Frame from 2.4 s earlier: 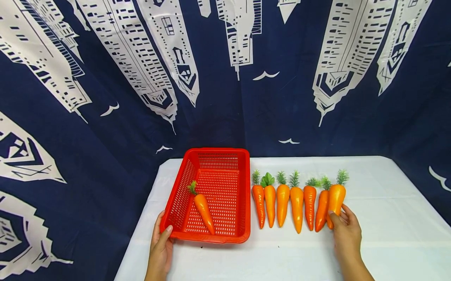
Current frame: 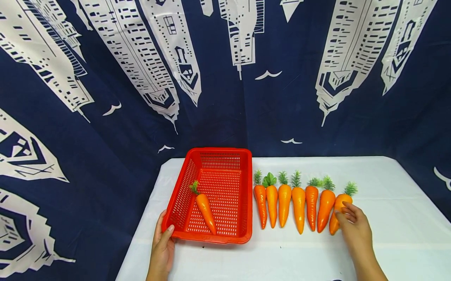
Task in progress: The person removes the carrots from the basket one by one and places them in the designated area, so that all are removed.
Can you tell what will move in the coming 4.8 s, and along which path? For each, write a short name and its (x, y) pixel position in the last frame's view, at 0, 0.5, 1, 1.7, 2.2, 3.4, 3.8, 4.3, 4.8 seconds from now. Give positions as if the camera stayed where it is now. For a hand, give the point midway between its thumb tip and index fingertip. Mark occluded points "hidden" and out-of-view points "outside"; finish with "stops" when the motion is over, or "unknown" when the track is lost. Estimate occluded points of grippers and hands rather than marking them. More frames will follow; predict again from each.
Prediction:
right hand: (345, 207) (332, 203) (322, 203) (306, 206) (293, 208) (264, 214) (254, 215) (244, 215) (229, 217)

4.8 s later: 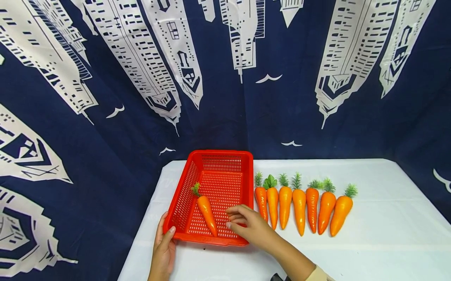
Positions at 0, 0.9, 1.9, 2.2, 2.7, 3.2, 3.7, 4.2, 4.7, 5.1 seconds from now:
deep orange toy carrot: (206, 212) (206, 212) (206, 212) (206, 211) (206, 211) (212, 209) (214, 206) (209, 207) (207, 204) (205, 203)
right hand: (230, 218) (212, 219) (209, 216) (208, 222) (209, 224) (210, 226) (211, 223) (210, 218) (213, 216) (214, 211)

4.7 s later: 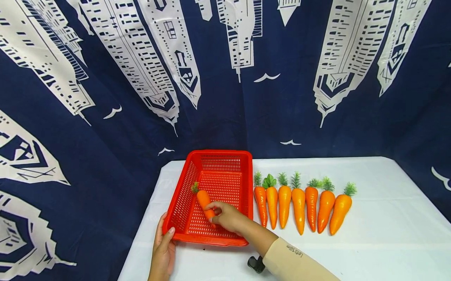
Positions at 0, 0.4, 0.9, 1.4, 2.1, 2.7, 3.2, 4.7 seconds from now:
deep orange toy carrot: (206, 205) (205, 203) (204, 199) (204, 191) (212, 178) (226, 172) (241, 171) (291, 179)
right hand: (212, 216) (214, 211) (215, 212) (217, 204) (223, 192) (233, 187) (247, 186) (295, 194)

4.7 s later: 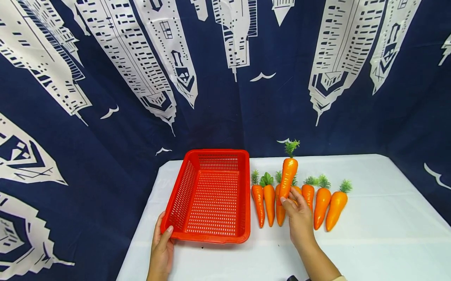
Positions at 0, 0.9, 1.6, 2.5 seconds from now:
deep orange toy carrot: (288, 176) (324, 188) (348, 201) (350, 211)
right hand: (292, 191) (327, 201) (352, 212) (357, 220)

